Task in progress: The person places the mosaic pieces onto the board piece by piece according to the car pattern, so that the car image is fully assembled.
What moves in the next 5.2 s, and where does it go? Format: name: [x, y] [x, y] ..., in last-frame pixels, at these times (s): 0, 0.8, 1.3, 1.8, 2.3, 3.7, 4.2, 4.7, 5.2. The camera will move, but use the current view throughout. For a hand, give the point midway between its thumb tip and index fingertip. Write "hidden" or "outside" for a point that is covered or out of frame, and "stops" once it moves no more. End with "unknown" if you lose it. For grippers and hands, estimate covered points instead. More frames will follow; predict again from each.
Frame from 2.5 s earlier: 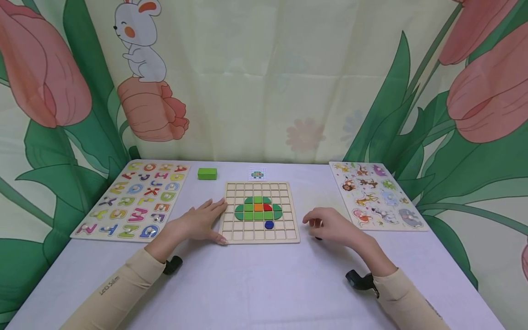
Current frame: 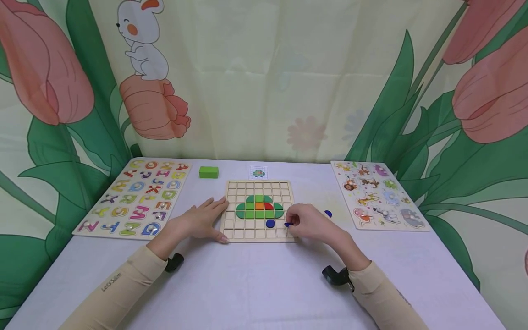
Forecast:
blue semicircle mosaic piece: [287, 225] [254, 223] [250, 225] stops
blue semicircle mosaic piece: [328, 214] [328, 214] [328, 214] [328, 214] [328, 214] [327, 212] [325, 214] [322, 218] [316, 219]
right hand: [292, 228] [260, 228] [254, 227] [251, 227] [254, 225] [329, 209] [330, 214] [328, 218] [320, 220]

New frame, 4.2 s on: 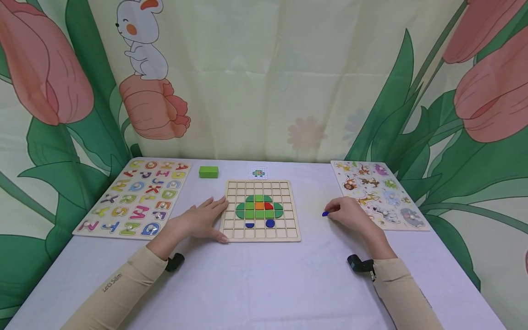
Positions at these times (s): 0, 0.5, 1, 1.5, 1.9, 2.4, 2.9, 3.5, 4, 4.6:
blue semicircle mosaic piece: [325, 214] [322, 218] [316, 218] [314, 221] [314, 217] [300, 215] [277, 215] [253, 219] [248, 221] hidden
right hand: [330, 214] [328, 218] [320, 220] [319, 223] [319, 221] [305, 219] [282, 217] [260, 222] [252, 223] unknown

